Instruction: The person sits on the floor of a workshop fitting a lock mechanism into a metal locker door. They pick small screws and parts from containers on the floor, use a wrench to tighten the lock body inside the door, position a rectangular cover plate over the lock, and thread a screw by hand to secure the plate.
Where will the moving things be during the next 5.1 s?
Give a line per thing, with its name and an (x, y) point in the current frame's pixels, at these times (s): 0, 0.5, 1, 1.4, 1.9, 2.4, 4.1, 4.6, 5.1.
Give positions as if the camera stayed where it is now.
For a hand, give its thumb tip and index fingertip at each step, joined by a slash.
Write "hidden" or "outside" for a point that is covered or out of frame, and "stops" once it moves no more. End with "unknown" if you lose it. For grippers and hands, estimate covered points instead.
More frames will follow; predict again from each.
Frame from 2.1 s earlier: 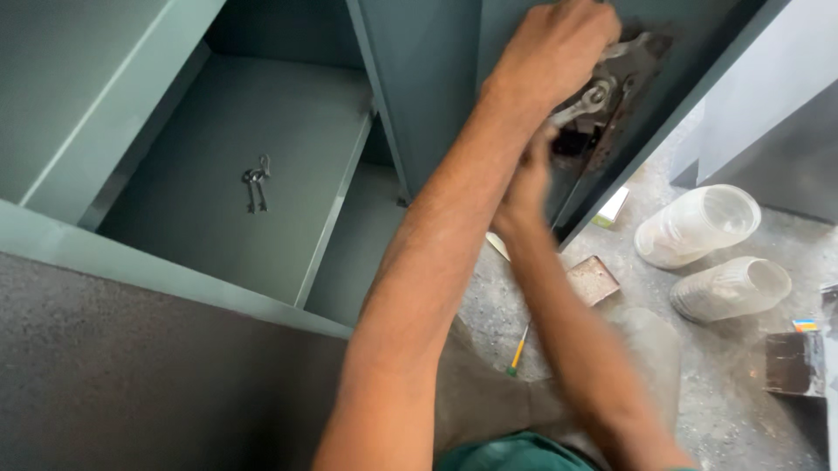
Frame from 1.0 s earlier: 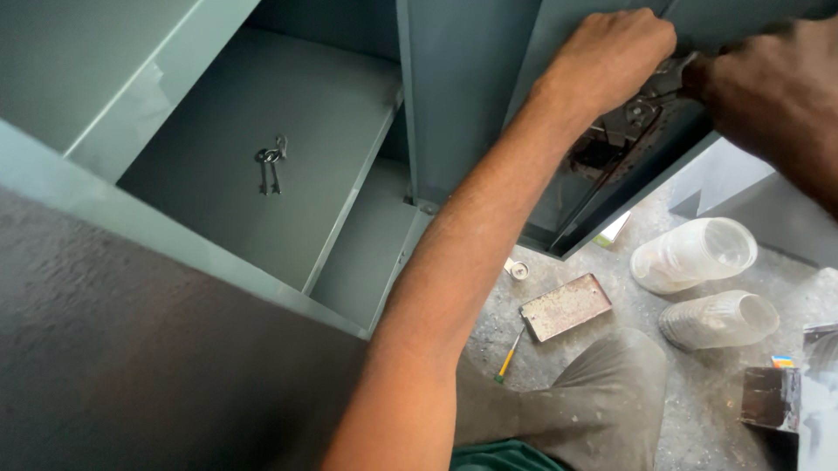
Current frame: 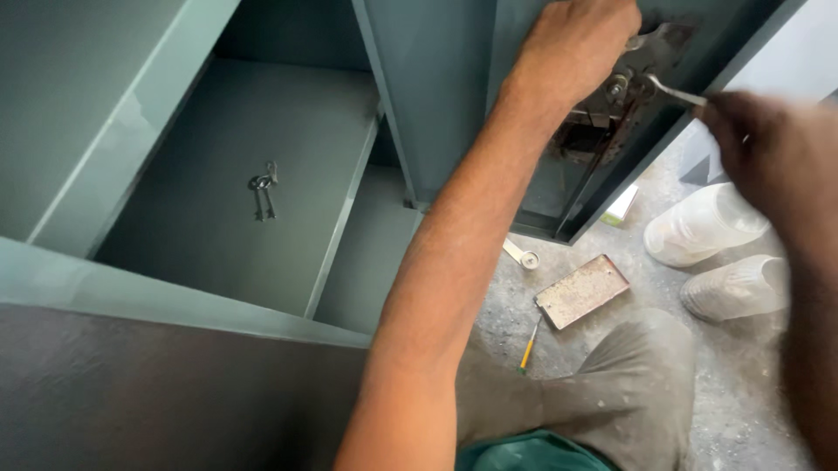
steel open-ended wrench: (683, 96) (643, 69) (588, 115) (646, 124) (645, 73) (584, 114) (573, 106) (658, 82) (650, 96)
left hand: (611, 30)/(602, 34) (615, 27)/(613, 26) (615, 30)/(609, 32) (614, 29)/(607, 32) (612, 29)/(610, 32) (590, 47)/(613, 38) unknown
right hand: (716, 126)/(725, 122) (699, 51)/(707, 71) (585, 130)/(548, 118) (657, 136)/(660, 131) (692, 53)/(708, 65) (583, 109)/(550, 124) (556, 113)/(519, 107) (704, 72)/(712, 92) (674, 111)/(707, 127)

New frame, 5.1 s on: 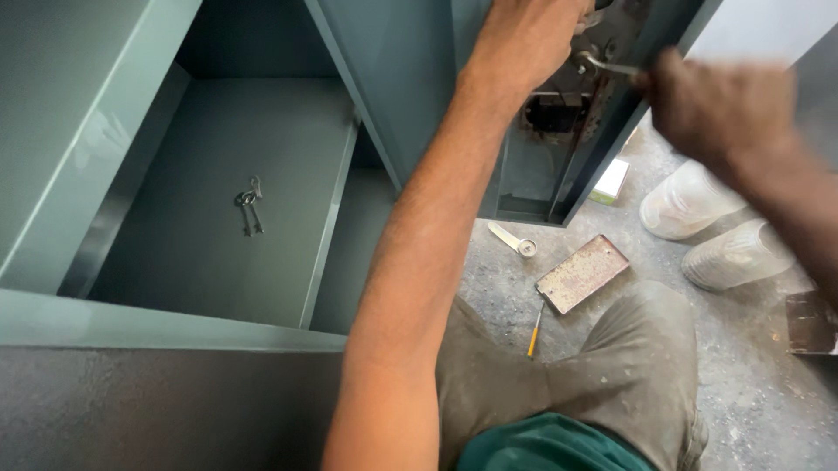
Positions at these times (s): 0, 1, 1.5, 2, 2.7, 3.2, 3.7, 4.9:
steel open-ended wrench: (622, 71) (615, 52) (612, 43) (549, 89) (627, 41) (623, 61) (569, 109) (632, 66)
right hand: (648, 83)/(683, 96) (658, 36)/(701, 47) (634, 40)/(690, 39) (542, 105)/(497, 106) (653, 35)/(698, 52) (636, 66)/(678, 100) (567, 127)/(545, 150) (658, 72)/(700, 88)

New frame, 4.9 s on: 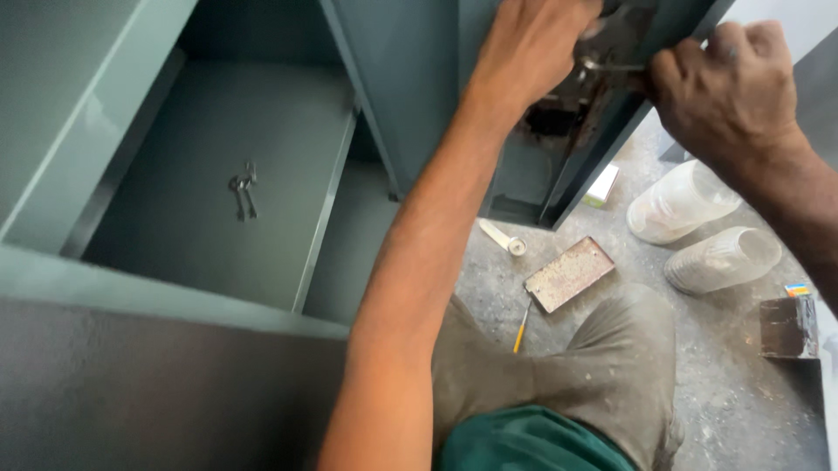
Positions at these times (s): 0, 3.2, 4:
steel open-ended wrench: (628, 69) hidden (668, 326)
bunch of keys: (244, 190) (251, 184) (537, 240)
left hand: (568, 24)/(591, 11) (265, 195)/(257, 195) (524, 236)/(535, 223)
right hand: (653, 76)/(693, 94) (657, 271)/(667, 266) (528, 258)/(523, 239)

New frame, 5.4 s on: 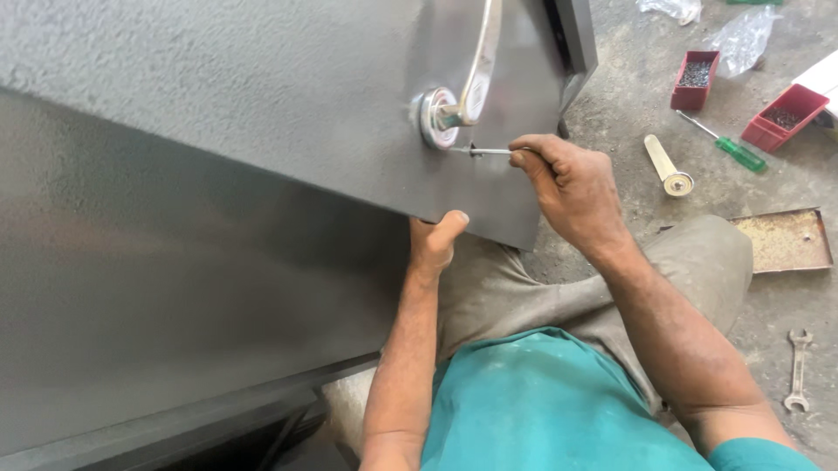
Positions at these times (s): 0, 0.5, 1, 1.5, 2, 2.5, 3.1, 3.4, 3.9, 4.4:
bunch of keys: (500, 152) (494, 151) (468, 163) (479, 156) (534, 153) (506, 128) (527, 131) (522, 133) hidden hidden
grey metal locker door with handle: (367, 85) (363, 68) (354, 87) (376, 123) (421, 117) (438, 143) (429, 126) (425, 114) (469, 97) (558, 22)
left hand: (460, 216)/(458, 189) (453, 215)/(446, 180) (434, 226)/(432, 202) (452, 217)/(449, 192) (461, 206)/(454, 185) (466, 200)/(455, 209) (469, 200)/(461, 211) (484, 200)/(478, 208) (606, 199)/(523, 120) (729, 168)/(744, 88)
right hand: (519, 152)/(517, 141) (523, 148)/(523, 141) (495, 164)/(497, 154) (487, 166)/(486, 158) (505, 141)/(501, 157) (507, 156)/(528, 159) (517, 130)/(524, 147) (515, 155)/(513, 147) (667, 100)/(662, 116) (608, 202)/(602, 188)

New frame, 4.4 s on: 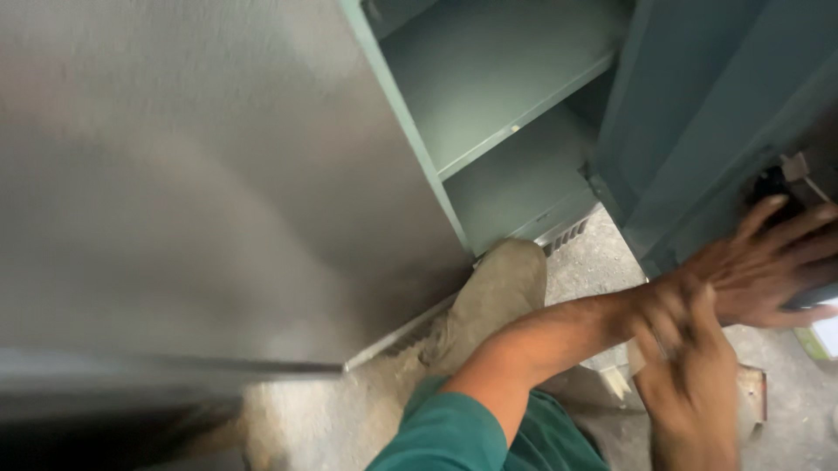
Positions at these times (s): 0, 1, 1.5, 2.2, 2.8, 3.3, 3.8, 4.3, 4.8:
rectangular metal cover plate: (746, 392) (746, 392) (746, 392) (691, 380) (670, 351) outside (792, 249) stops
grey metal locker door with handle: (733, 124) (751, 180) outside stops
left hand: (795, 316)/(835, 252) (703, 268)/(779, 220) (611, 290)/(632, 265) (562, 353)/(576, 329) (684, 359)/(651, 283) outside (629, 272)/(632, 260) (555, 231)/(551, 227) (551, 229)/(551, 228)
right hand: (684, 305)/(677, 289) (671, 332)/(656, 325) (680, 405)/(707, 437) (659, 381)/(661, 394) (732, 383)/(703, 391) outside (776, 373)/(778, 369) (684, 350)/(687, 339) (619, 274)/(617, 261)

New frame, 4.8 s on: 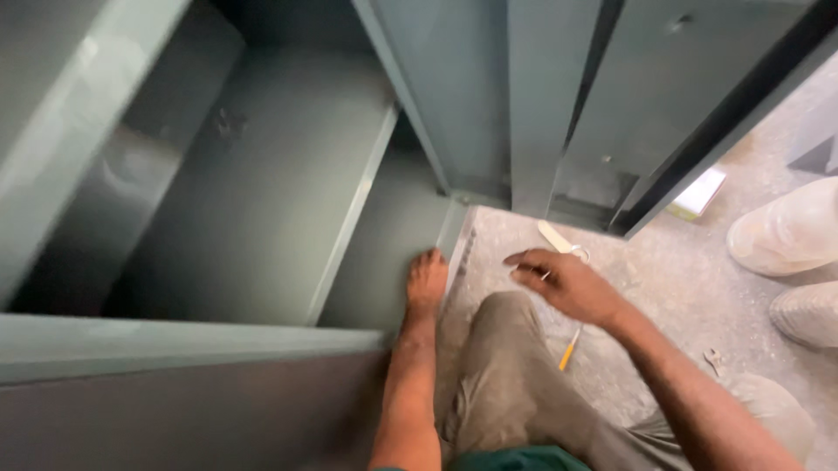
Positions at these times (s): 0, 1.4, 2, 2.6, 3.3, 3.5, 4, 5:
rectangular metal cover plate: (655, 81) (655, 81) (631, 78) (636, 67) stops
left hand: (440, 257)/(439, 256) (558, 171)/(514, 103) (598, 155)/(555, 102) (634, 155)/(571, 91) (635, 154)/(580, 82) (633, 155)/(599, 84) stops
right hand: (518, 276)/(509, 263) (510, 227)/(516, 222) (675, 80)/(689, 78) (705, 65)/(724, 59) (712, 56)/(732, 47) (712, 55)/(730, 48) stops

